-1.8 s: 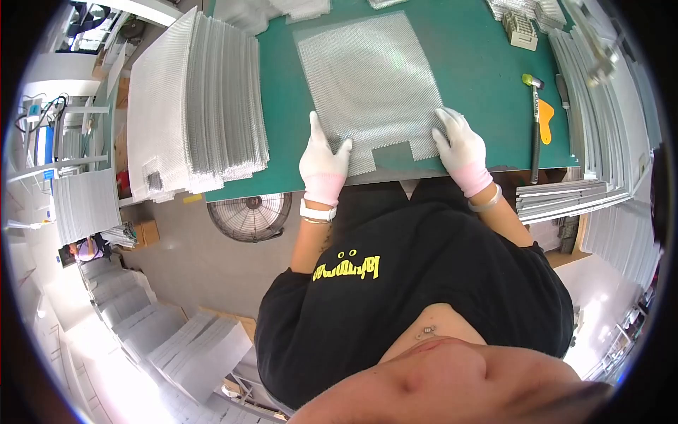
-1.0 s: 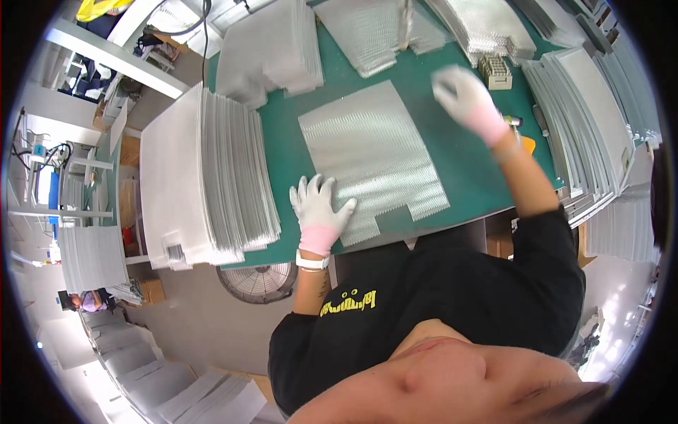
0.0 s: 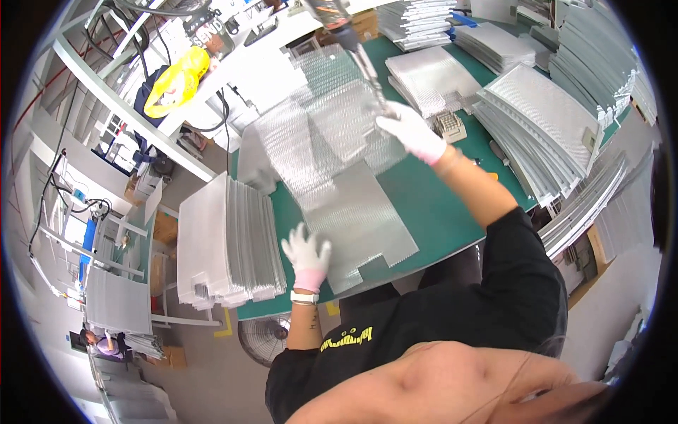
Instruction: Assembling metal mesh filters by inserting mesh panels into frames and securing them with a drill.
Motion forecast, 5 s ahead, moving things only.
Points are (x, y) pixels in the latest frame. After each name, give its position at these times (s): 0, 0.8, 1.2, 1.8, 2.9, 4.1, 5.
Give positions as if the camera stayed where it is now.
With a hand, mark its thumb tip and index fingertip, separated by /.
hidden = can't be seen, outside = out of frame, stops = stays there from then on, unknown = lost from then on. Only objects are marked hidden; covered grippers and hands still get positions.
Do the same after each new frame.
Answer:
notched metal mesh sheet: (326, 127) (342, 225) (347, 226) (345, 229) (345, 229) hidden hidden
notched metal mesh sheet: hidden hidden hidden hidden (297, 179) (344, 225) (343, 216)
left hand: (327, 244)/(316, 234) (344, 264)/(317, 255) (345, 263)/(318, 253) (345, 265)/(320, 245) (272, 277)/(288, 249) (340, 253)/(310, 238) (333, 253)/(309, 234)
right hand: (379, 123)/(369, 110) (397, 226)/(393, 199) (399, 229)/(394, 205) (393, 219)/(390, 201) (375, 167)/(367, 154) (403, 231)/(402, 208) (422, 92)/(435, 90)

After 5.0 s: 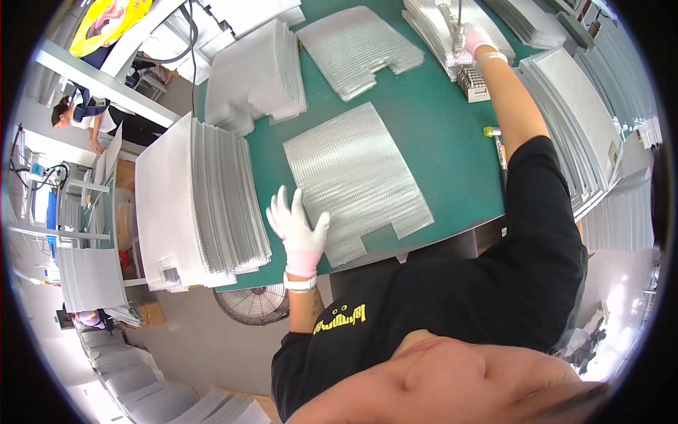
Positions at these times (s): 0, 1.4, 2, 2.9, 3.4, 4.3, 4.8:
notched metal mesh sheet: (450, 26) (328, 111) (352, 176) (356, 177) (367, 188) (366, 214) (366, 214)
beige plastic filter latch: hidden hidden hidden hidden (477, 80) (402, 251) (392, 256)
left hand: (327, 215)/(298, 191) (348, 197)/(328, 167) (348, 226)/(313, 203) (347, 227)/(317, 202) (355, 243)/(339, 213) (366, 258)/(376, 250) (382, 262)/(392, 263)
right hand: (446, 36)/(458, 38) (394, 212)/(422, 150) (411, 195)/(421, 150) (410, 200)/(412, 177) (481, 94)/(485, 85) (408, 251)/(401, 253) (401, 257)/(397, 258)

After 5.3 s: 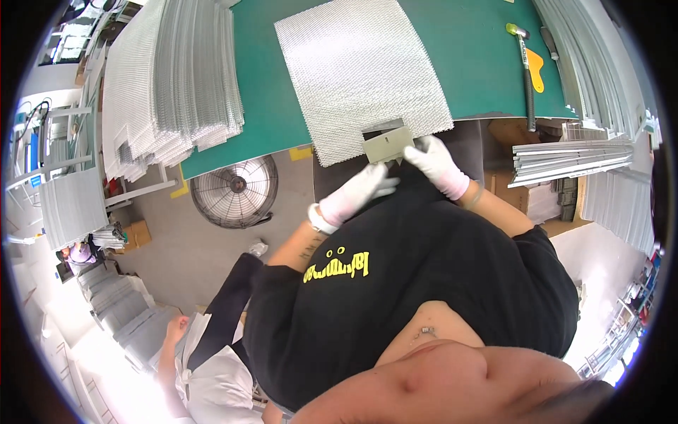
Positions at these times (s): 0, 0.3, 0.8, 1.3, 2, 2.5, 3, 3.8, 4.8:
notched metal mesh sheet: (362, 76) (366, 73) (389, 90) (385, 67) (365, 40) stops
beige plastic filter latch: (389, 145) (396, 140) (442, 151) (411, 123) (387, 80) stops
aluminum frame strip: hidden hidden hidden hidden (572, 157) (561, 156) (557, 148) (372, 210) (429, 120)
left hand: (374, 166)/(388, 155) (401, 108)/(409, 67) (435, 132)/(444, 101) (413, 107)/(428, 81) (414, 128)/(424, 107) (462, 165)/(462, 146) (434, 164)/(436, 149) (214, 203)/(249, 188) (304, 23)/(288, 25)
right hand: (404, 144)/(396, 141) (410, 138)/(394, 143) (447, 131)/(439, 131) (407, 131)/(398, 138) (519, 154)/(516, 154) (506, 145)/(501, 139) (499, 148)/(499, 142) (614, 171)/(607, 154) (405, 16)/(413, 10)

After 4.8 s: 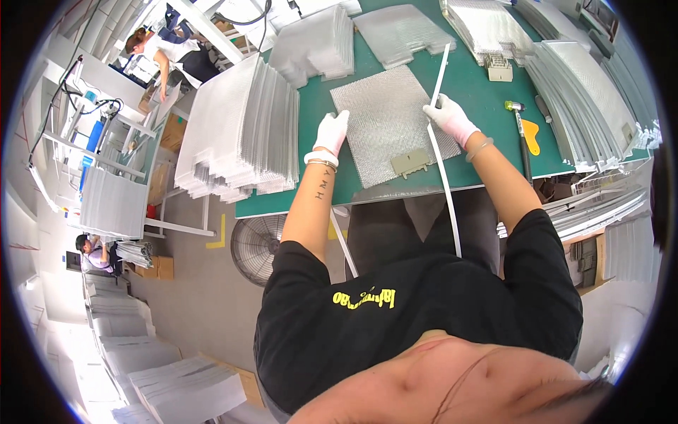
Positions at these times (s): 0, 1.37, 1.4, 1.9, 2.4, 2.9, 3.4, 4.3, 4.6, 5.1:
notched metal mesh sheet: (392, 125) (408, 115) (410, 116) (412, 112) (414, 109) (409, 110) (404, 118) (407, 80) (361, 99) (294, 29)
beige plastic filter latch: (410, 162) (409, 152) (410, 152) (409, 143) (411, 141) (408, 141) (415, 146) (417, 137) (392, 163) (350, 109)
aluminum frame strip: (447, 196) (478, 214) (478, 216) (478, 222) (477, 222) (471, 228) (487, 215) (488, 224) (471, 215) (382, 215)
left hand: (353, 112)/(341, 112) (453, 138)/(465, 139) (454, 139)/(465, 139) (453, 135)/(459, 130) (457, 135)/(463, 132) (460, 139)/(465, 135) (455, 149)/(465, 144) (352, 154)/(332, 129) (305, 201)/(295, 176) (239, 173)/(223, 140)
right hand: (426, 108)/(434, 103) (475, 168)/(473, 148) (475, 169)/(472, 149) (475, 176)/(471, 155) (477, 181)/(474, 159) (468, 186)/(474, 159) (458, 130)/(459, 120) (478, 134)/(476, 135) (454, 149)/(449, 140) (437, 63)/(442, 72)

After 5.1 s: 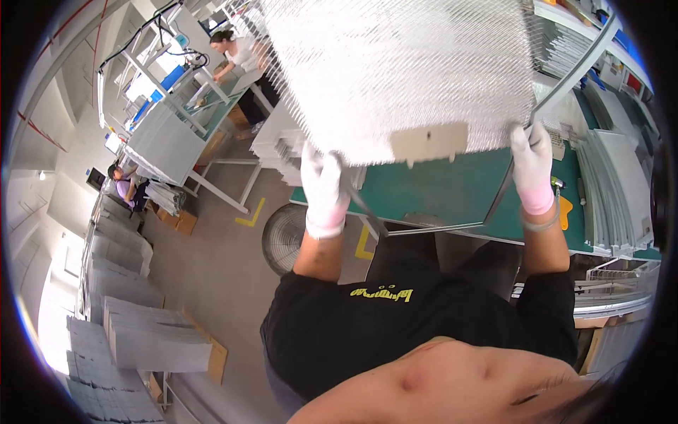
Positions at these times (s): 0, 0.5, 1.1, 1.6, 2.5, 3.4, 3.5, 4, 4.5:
notched metal mesh sheet: (408, 64) (474, 48) (474, 55) (477, 52) (479, 59) (473, 64) (471, 64) (469, 68) (450, 68)
beige plastic filter latch: (429, 142) (474, 120) (473, 123) (476, 122) (477, 126) (475, 129) (473, 127) (474, 128) (463, 141)
aluminum frame strip: (434, 229) (456, 196) (457, 191) (454, 192) (455, 188) (459, 182) stops
left hand: (333, 158)/(323, 128) (398, 117)/(396, 111) (395, 117)/(393, 102) (401, 117)/(397, 106) (403, 115)/(399, 106) (398, 114)/(389, 100) (400, 112)/(390, 96) (405, 116)/(402, 107) (402, 137)/(399, 128)
right hand: (505, 126)/(506, 134) (529, 125)/(532, 130) (530, 126)/(532, 127) (531, 132)/(533, 119) (535, 139)/(536, 129) (538, 136)/(539, 118) (534, 139)/(536, 122) (534, 135)/(537, 120) (521, 145)/(521, 129)

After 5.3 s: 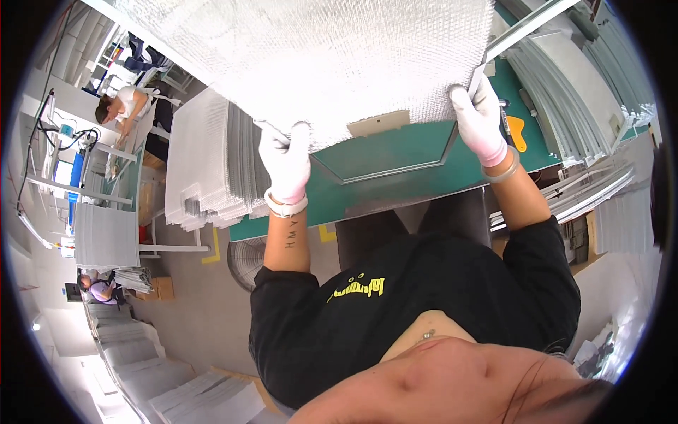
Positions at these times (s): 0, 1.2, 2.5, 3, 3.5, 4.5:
notched metal mesh sheet: (344, 48) (380, 114) (417, 243) (419, 240) (418, 236) (424, 228)
beige plastic filter latch: (378, 124) (388, 167) (388, 172) hidden hidden (392, 163)
aluminum frame strip: (392, 172) (388, 173) (398, 160) (413, 154) (432, 148) (391, 157)
left hand: (301, 124)/(291, 140) (315, 148)/(308, 136) (391, 187)/(399, 169) (405, 173)/(411, 168) (424, 162)/(426, 156) (363, 256)/(385, 250)
right hand: (451, 87)/(447, 65) (445, 109)/(438, 92) (513, 252)/(516, 234) (510, 251)/(512, 228) (512, 237)/(504, 219) (511, 239)/(516, 235)

